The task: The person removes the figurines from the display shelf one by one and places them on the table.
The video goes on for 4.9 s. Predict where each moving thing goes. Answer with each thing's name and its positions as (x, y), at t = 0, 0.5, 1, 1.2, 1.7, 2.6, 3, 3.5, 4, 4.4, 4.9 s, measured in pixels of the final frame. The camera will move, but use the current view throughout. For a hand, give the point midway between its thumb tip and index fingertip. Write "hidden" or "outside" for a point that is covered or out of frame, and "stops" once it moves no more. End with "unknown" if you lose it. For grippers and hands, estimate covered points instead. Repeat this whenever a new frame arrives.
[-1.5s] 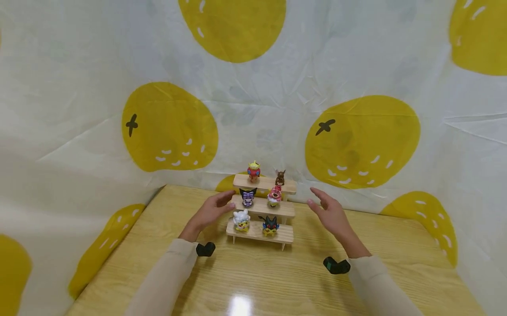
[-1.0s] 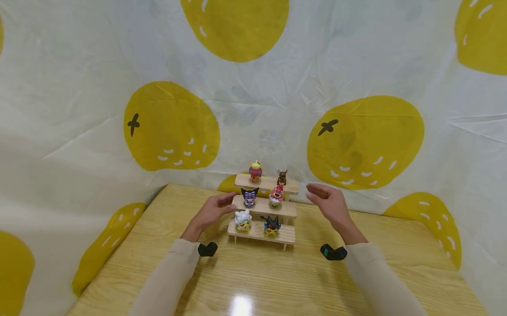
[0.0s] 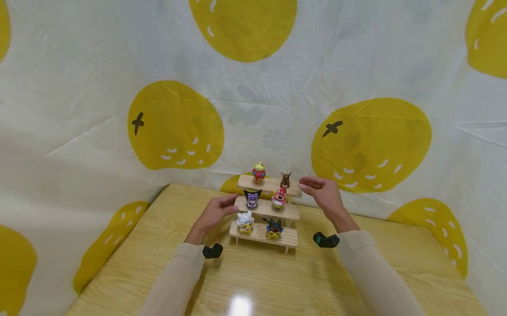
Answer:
small brown deer figurine: (286, 181) (286, 181) (286, 181) (286, 181) (285, 182) (286, 182) (290, 182) (298, 183) (306, 186) (310, 189) (315, 191)
right hand: (306, 182) (302, 177) (295, 175) (294, 174) (291, 175) (291, 177) (296, 174) (305, 176) (313, 179) (316, 183) (321, 185)

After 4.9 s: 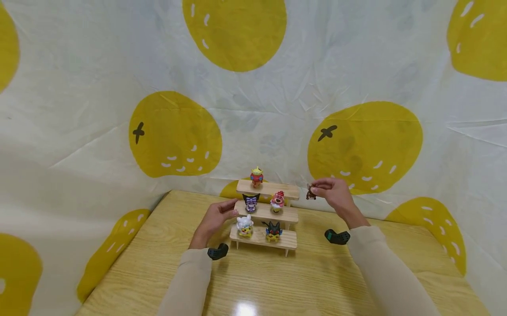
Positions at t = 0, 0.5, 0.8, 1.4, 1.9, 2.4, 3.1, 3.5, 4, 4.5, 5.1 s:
small brown deer figurine: (311, 193) (316, 198) (320, 200) (329, 207) (336, 210) (341, 213) (345, 217) (346, 219) (347, 221) stops
right hand: (318, 187) (323, 191) (327, 195) (335, 201) (343, 205) (348, 207) (352, 211) (353, 213) (355, 216) (356, 218) (357, 220)

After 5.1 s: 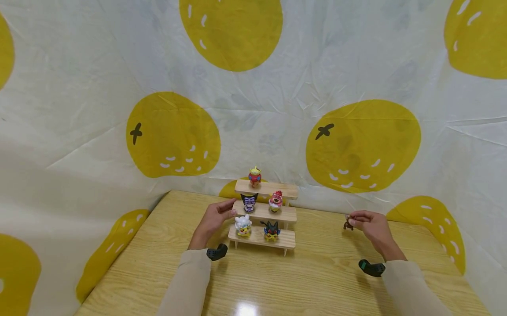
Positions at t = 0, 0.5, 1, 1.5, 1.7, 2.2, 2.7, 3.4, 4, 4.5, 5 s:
small brown deer figurine: (348, 224) (348, 226) (345, 226) (343, 227) (341, 226) stops
right hand: (355, 219) (355, 220) (353, 220) (350, 221) (349, 221) (346, 220) (344, 222) (347, 218) (341, 200) (328, 192) (317, 188)

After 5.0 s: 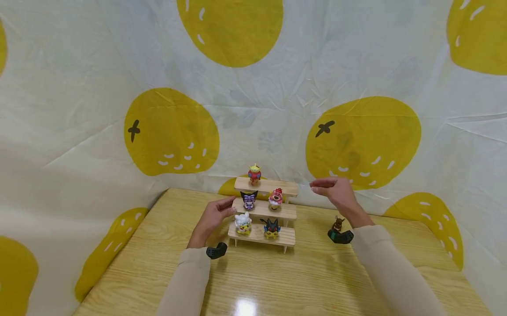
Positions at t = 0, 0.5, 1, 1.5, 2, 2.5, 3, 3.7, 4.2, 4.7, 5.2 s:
red figurine with yellow head: (254, 175) (254, 175) (254, 175) (254, 175) (254, 175) (254, 175) (254, 175) (260, 174) (269, 172) (280, 172) (286, 175)
right hand: (317, 186) (307, 181) (297, 178) (283, 174) (269, 171) (261, 170) (256, 171) (264, 168) (275, 165) (285, 167) (291, 170)

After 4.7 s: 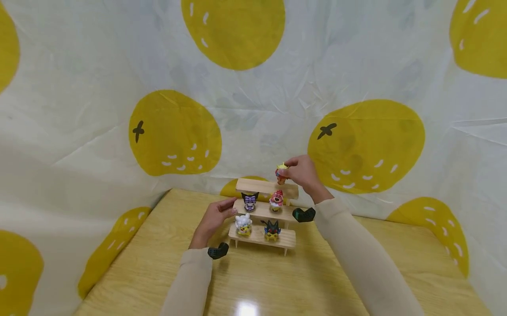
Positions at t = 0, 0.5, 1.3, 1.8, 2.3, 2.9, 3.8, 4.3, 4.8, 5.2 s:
red figurine with yellow head: (281, 174) (288, 177) (303, 178) (312, 180) (319, 184) (320, 190) (322, 199) (320, 204) (319, 205) (318, 208)
right hand: (286, 168) (292, 172) (309, 172) (317, 174) (326, 178) (326, 185) (328, 193) (326, 198) (324, 201) (324, 202)

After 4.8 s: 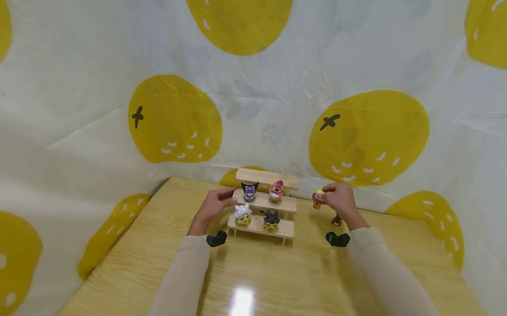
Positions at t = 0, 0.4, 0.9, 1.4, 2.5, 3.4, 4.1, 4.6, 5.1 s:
red figurine with yellow head: (318, 198) (317, 201) (317, 204) (316, 207) (306, 221) (298, 222) (299, 224) (302, 222) (308, 214)
right hand: (324, 194) (323, 195) (323, 200) (323, 206) (320, 198) (300, 228) (302, 231) (306, 227) (313, 211)

